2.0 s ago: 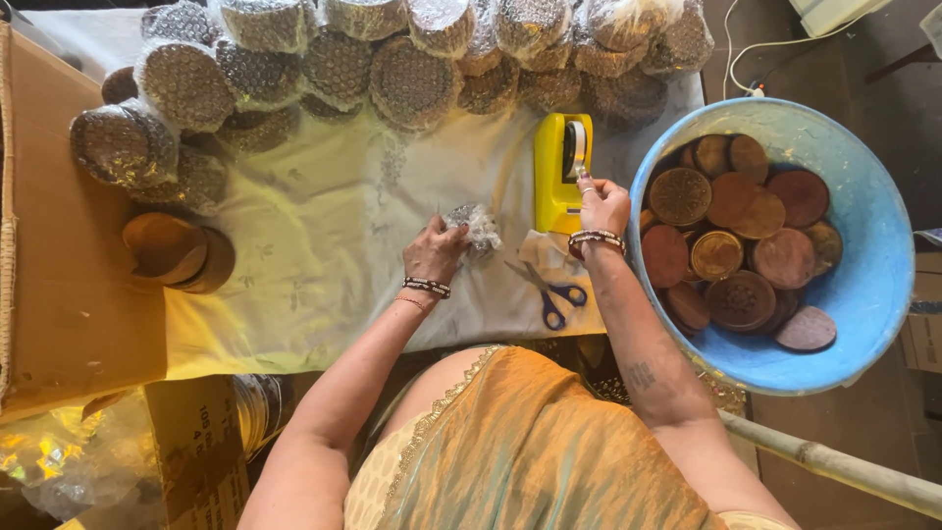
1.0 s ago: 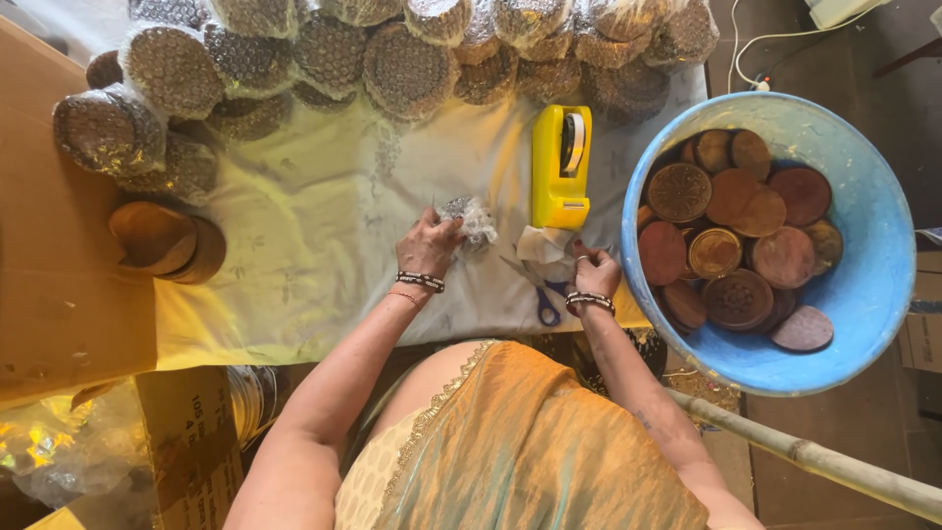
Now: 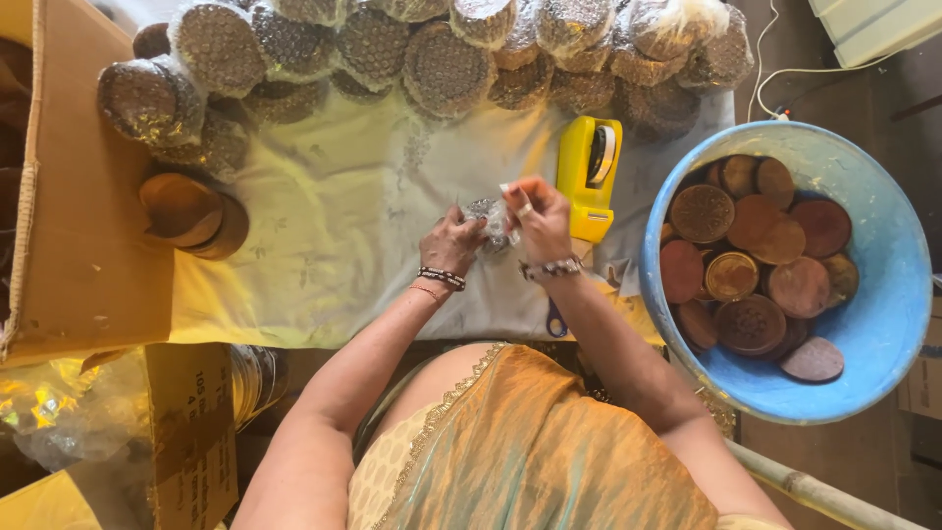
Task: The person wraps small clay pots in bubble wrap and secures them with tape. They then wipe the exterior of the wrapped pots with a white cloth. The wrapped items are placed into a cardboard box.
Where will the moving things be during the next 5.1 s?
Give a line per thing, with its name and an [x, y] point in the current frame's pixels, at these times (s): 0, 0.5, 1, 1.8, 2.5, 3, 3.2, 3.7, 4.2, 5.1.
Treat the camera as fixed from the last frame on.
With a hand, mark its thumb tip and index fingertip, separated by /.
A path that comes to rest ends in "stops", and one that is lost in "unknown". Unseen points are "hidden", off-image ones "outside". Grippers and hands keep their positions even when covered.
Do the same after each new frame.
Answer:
strip of clear tape: [509, 197] [485, 195] [491, 223] hidden hidden hidden hidden hidden hidden hidden
left hand: [485, 237]/[483, 227] [486, 238]/[483, 231] [484, 239]/[484, 228] [486, 242]/[484, 231] [485, 242]/[483, 230] [486, 239]/[483, 223] [484, 238]/[474, 206] [489, 248]/[469, 223] [475, 237]/[471, 216] [485, 240]/[490, 196]
right hand: [512, 188]/[508, 195] [482, 163]/[488, 176] [495, 219]/[500, 230] [502, 244]/[517, 248] [497, 253]/[516, 258] [516, 264]/[520, 250] [523, 254]/[533, 238] [508, 224]/[515, 202] [532, 232]/[535, 210] [517, 229]/[519, 200]

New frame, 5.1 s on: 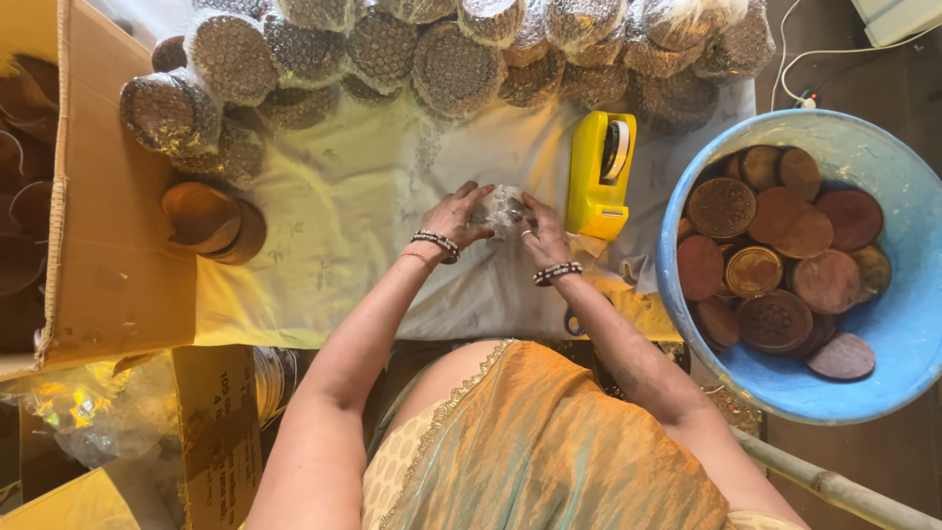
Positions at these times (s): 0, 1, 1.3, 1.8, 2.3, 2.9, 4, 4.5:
bubble-wrapped small clay pot: [502, 211] [464, 206] [491, 243] [490, 239] [435, 235] [289, 151] [276, 147] [276, 147]
left hand: [489, 236]/[493, 191] [438, 199]/[451, 192] [456, 222]/[484, 225] [473, 242]/[459, 235] [414, 240]/[406, 235] [281, 159]/[283, 174] [305, 222]/[284, 193] [225, 218]/[185, 202]
right hand: [521, 223]/[523, 194] [527, 237]/[528, 227] [521, 226]/[512, 210] [510, 231]/[508, 231] [494, 235]/[484, 241] [482, 239]/[477, 245] [481, 239]/[476, 244] [514, 246]/[514, 241]

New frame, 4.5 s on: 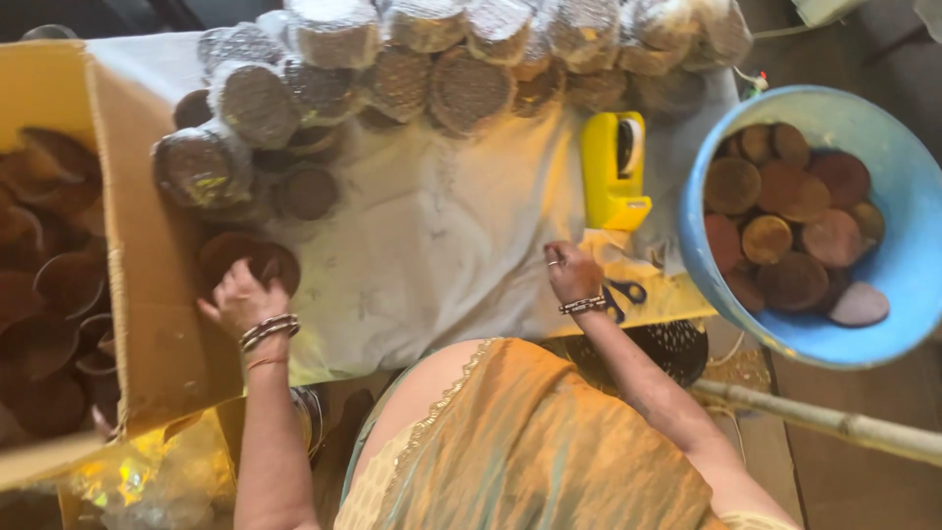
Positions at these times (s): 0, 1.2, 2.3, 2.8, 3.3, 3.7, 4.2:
white cloth: [608, 247] [501, 213] [522, 251] [525, 245] [515, 237] [525, 236] [483, 225]
brown clay pot with curved rim: [235, 264] [478, 259] [485, 255] [473, 249] [468, 242] [469, 237] [475, 253]
left hand: [272, 267]/[234, 257] [471, 229]/[484, 228] [486, 293]/[491, 260] [495, 281]/[487, 259] [492, 260]/[467, 223] [489, 248]/[445, 202] [470, 231]/[474, 226]
right hand: [548, 253]/[546, 249] [485, 236]/[484, 228] [518, 255]/[515, 241] [522, 235]/[527, 220] [517, 229]/[521, 218] [526, 228]/[526, 219] [494, 233]/[495, 222]

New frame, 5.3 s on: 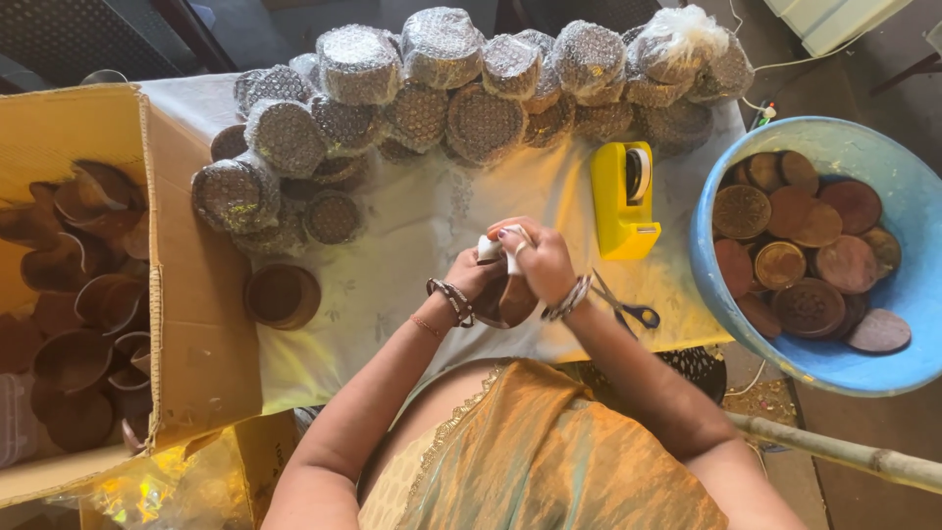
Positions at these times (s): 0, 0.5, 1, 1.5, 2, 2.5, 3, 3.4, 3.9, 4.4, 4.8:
white cloth: [497, 250] [502, 255] [500, 247] [490, 204] [482, 185] [456, 174] [483, 173] [480, 185] [469, 176] [497, 156] [494, 180]
brown clay pot with curved rim: [505, 296] [514, 298] [511, 289] [500, 257] [492, 238] [472, 229] [473, 229] [458, 216] [470, 218] [483, 210] [503, 218]
left hand: [508, 260]/[511, 254] [513, 264]/[515, 260] [509, 250]/[516, 251] [504, 232]/[508, 230] [494, 199]/[504, 196] [488, 196]/[499, 199] [458, 183]/[471, 186] [432, 183]/[463, 189] [457, 187]/[482, 180] [469, 185]/[490, 182] [475, 195]/[503, 190]
right hand: [506, 239]/[492, 238] [505, 240]/[494, 244] [509, 230]/[499, 225] [494, 221]/[487, 208] [478, 231]/[471, 211] [455, 210]/[449, 187] [495, 158]/[488, 158] [493, 186]/[486, 178] [455, 215]/[452, 188] [501, 179]/[496, 156] [512, 158]/[501, 160]

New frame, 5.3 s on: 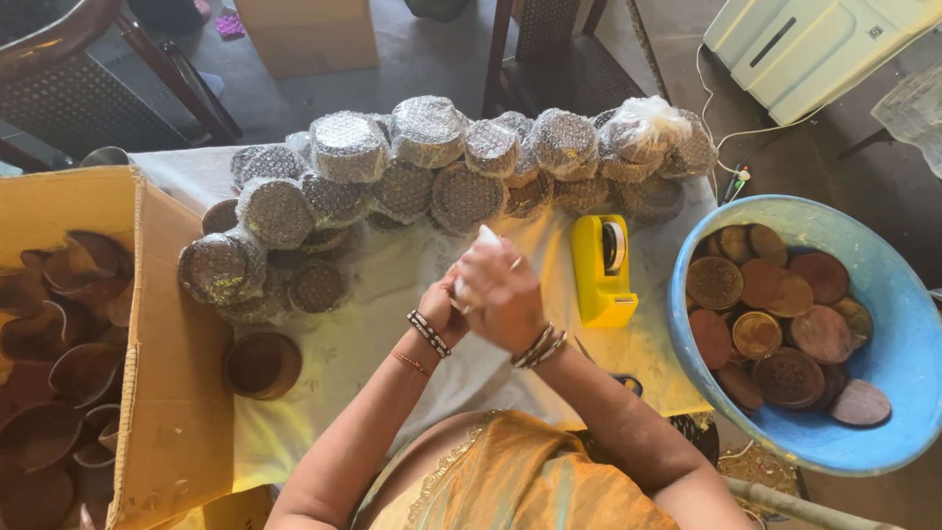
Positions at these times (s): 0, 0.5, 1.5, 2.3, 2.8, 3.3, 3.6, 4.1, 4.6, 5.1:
white cloth: [483, 246] [469, 259] [492, 256] [506, 238] [451, 281] [459, 289] [453, 272] [467, 286] [472, 270] [534, 273]
brown clay pot with curved rim: [471, 291] [490, 289] [480, 286] [492, 278] [457, 311] [484, 319] [470, 318] [490, 322] [503, 295] [490, 301]
left hand: [459, 269]/[478, 254] [459, 271]/[487, 270] [485, 285]/[479, 262] [473, 272]/[463, 265] [463, 278]/[481, 274] [479, 299]/[477, 284] [472, 292]/[474, 290] [498, 306]/[494, 286] [482, 294]/[472, 295] [478, 285]/[473, 259]
right hand: [465, 291]/[458, 269] [515, 256]/[496, 253] [487, 285]/[484, 264] [521, 253]/[518, 231] [459, 326]/[457, 294] [484, 276]/[469, 272] [462, 317]/[455, 287] [490, 272]/[468, 276] [530, 269]/[511, 263] [522, 268]/[509, 270]

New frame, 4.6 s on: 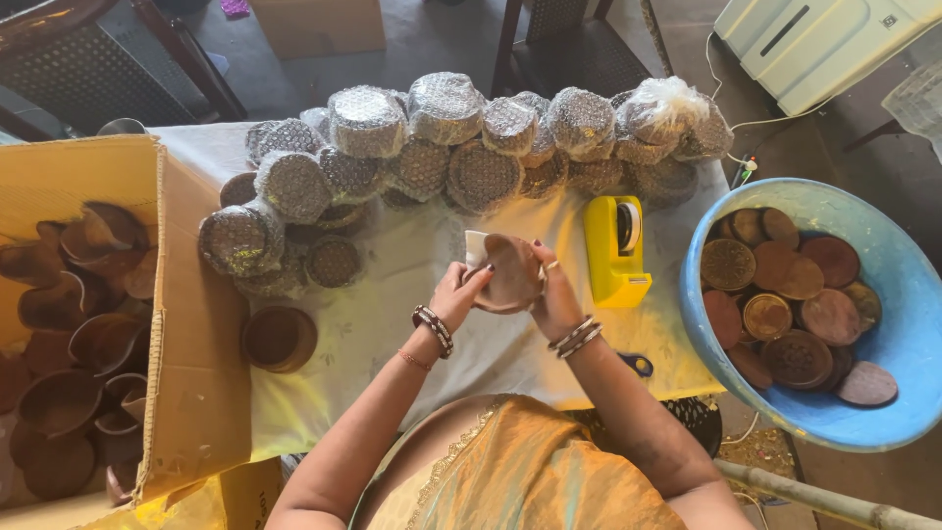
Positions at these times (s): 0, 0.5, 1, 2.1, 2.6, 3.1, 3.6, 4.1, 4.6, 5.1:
white cloth: [478, 247] [541, 251] [480, 276] [498, 250] [475, 246] [483, 243] [493, 264] [511, 243] [489, 241] [489, 237]
brown clay pot with curved rim: [508, 274] [497, 279] [495, 258] [499, 284] [479, 291] [475, 288] [508, 298] [507, 283] [475, 277] [487, 278]
left hand: [487, 274]/[476, 275] [485, 262]/[479, 236] [465, 251]/[497, 252] [478, 263]/[491, 252] [472, 267]/[486, 253] [466, 265]/[478, 248] [482, 288]/[499, 282] [478, 263]/[479, 265] [475, 273]/[474, 243] [479, 277]/[484, 246]
right hand: [537, 247]/[518, 241] [529, 246]/[515, 248] [476, 299]/[475, 285] [526, 235]/[509, 238] [495, 267]/[482, 248] [485, 284]/[489, 248] [523, 242]/[499, 248] [543, 242]/[529, 242] [486, 298]/[487, 266] [519, 249]/[501, 236]

